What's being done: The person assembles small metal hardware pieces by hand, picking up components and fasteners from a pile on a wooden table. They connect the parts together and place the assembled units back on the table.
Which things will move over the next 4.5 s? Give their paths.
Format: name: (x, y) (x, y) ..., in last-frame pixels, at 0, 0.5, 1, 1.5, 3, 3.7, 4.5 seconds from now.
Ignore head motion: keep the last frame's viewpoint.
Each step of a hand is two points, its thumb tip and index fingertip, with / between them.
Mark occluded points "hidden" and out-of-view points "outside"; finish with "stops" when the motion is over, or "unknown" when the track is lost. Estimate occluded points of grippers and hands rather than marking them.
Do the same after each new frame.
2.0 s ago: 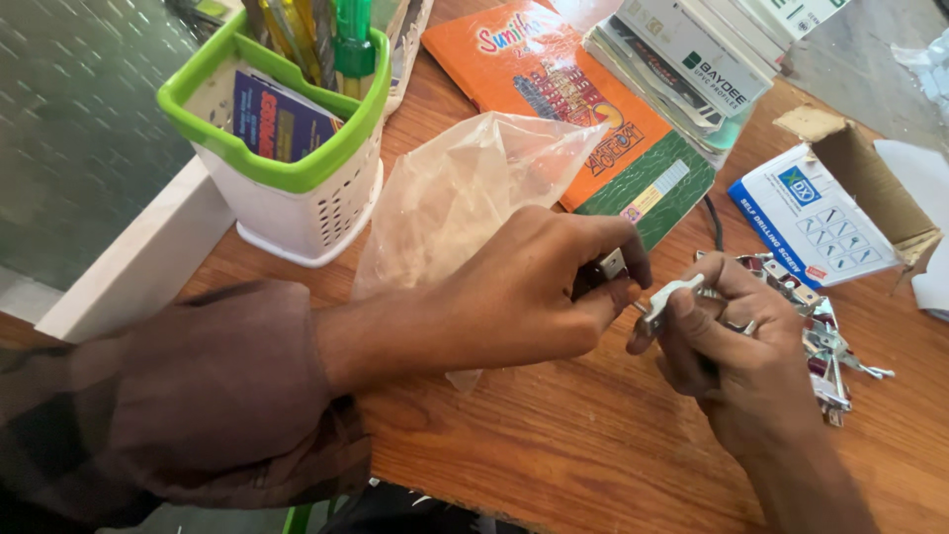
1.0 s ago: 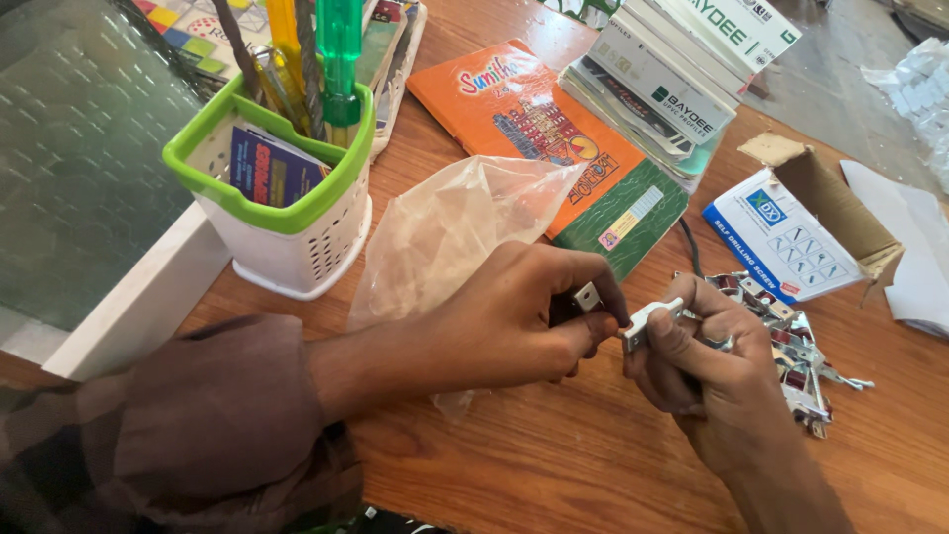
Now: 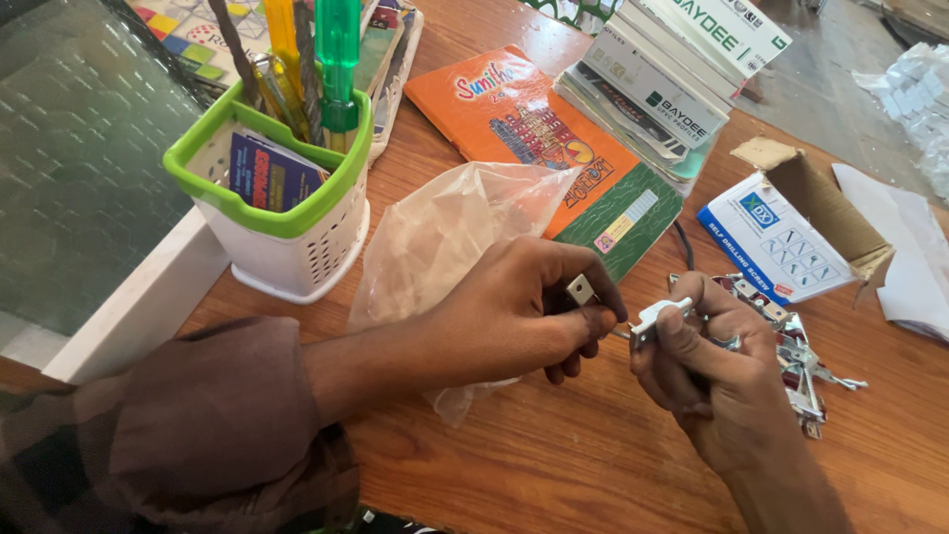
metal roller bracket with pin: (578, 291) (578, 290) (574, 300) (572, 302) (563, 318) (551, 303) (557, 307)
metal roller bracket: (660, 317) (645, 319) (630, 323) (627, 324) (594, 318) (844, 281) hidden
left hand: (610, 321)/(609, 326) (607, 319)/(610, 325) (603, 323)/(617, 319) (603, 322)/(616, 320) (590, 340)/(591, 331) (574, 328)/(574, 321) (571, 332)/(571, 317)
right hand: (677, 307)/(674, 327) (662, 311)/(657, 332) (635, 319)/(639, 331) (628, 321)/(635, 328) (593, 328)/(599, 323) (878, 280)/(863, 293) (884, 221)/outside

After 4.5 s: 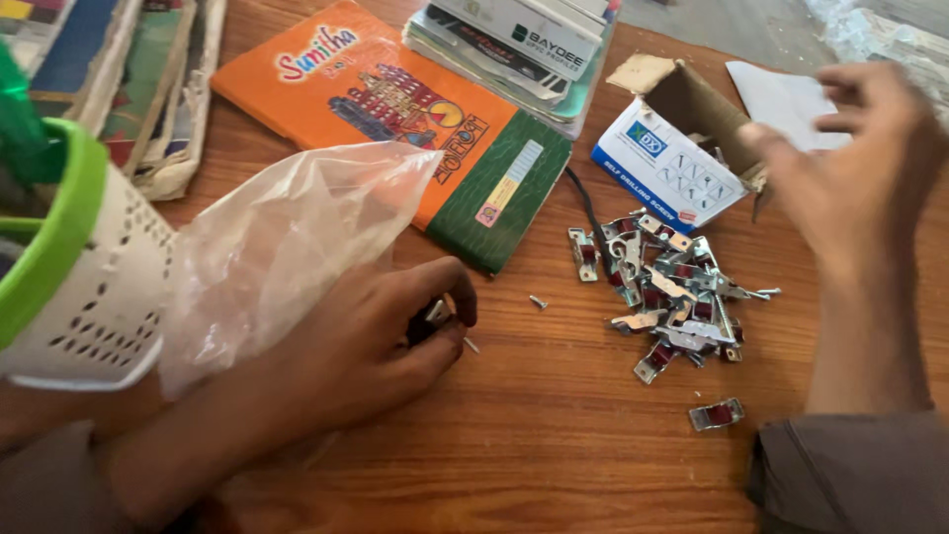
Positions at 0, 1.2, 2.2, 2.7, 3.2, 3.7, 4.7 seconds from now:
metal roller bracket with pin: (437, 313) (422, 276) (443, 305) (444, 308) (425, 308) (430, 314) (420, 314)
metal roller bracket with red wheel: hidden (507, 299) (495, 313) (497, 311) (533, 344) (787, 164) hidden
left hand: (457, 337)/(456, 319) (448, 284)/(471, 272) (470, 318)/(493, 310) (472, 319)/(495, 308) (452, 315)/(467, 306) (454, 321)/(466, 315) (442, 324)/(457, 320)
right hand: (758, 132)/(824, 81) (533, 303)/(536, 258) (504, 317)/(496, 301) (513, 315)/(510, 297) (561, 343)/(563, 334) (783, 176)/(797, 169) (591, 308)/(593, 274)

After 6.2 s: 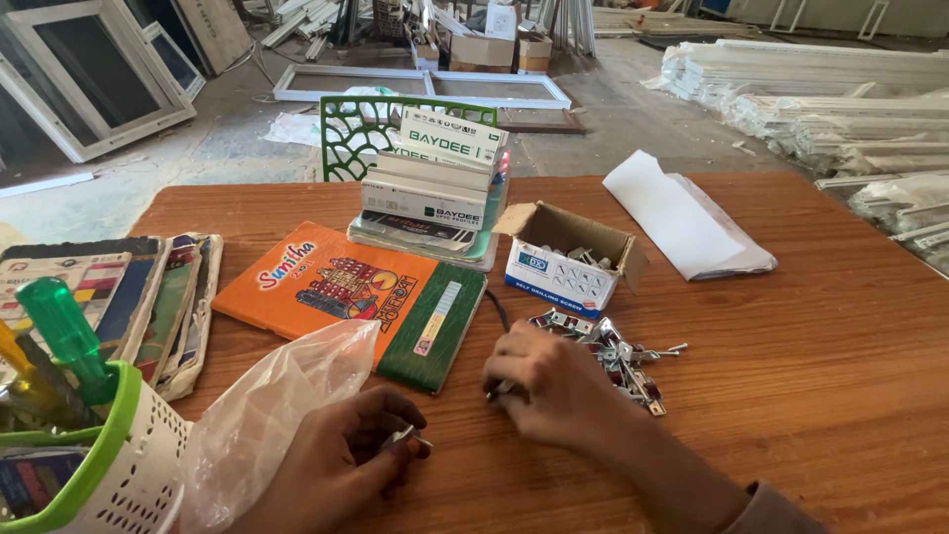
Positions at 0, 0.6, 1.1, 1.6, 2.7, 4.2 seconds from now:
metal roller bracket with pin: (397, 439) (397, 451) (394, 459) (410, 374) hidden hidden
metal roller bracket: (504, 389) (519, 368) (613, 250) hidden hidden hidden
left hand: (409, 451)/(420, 424) (409, 463)/(420, 431) (418, 463)/(418, 436) (437, 369)/(438, 347) (528, 213)/(527, 202) (529, 285)/(538, 275)
right hand: (500, 397)/(493, 391) (508, 376)/(505, 368) (621, 251)/(607, 234) (608, 303)/(598, 290) (650, 254)/(657, 247) (591, 338)/(577, 319)

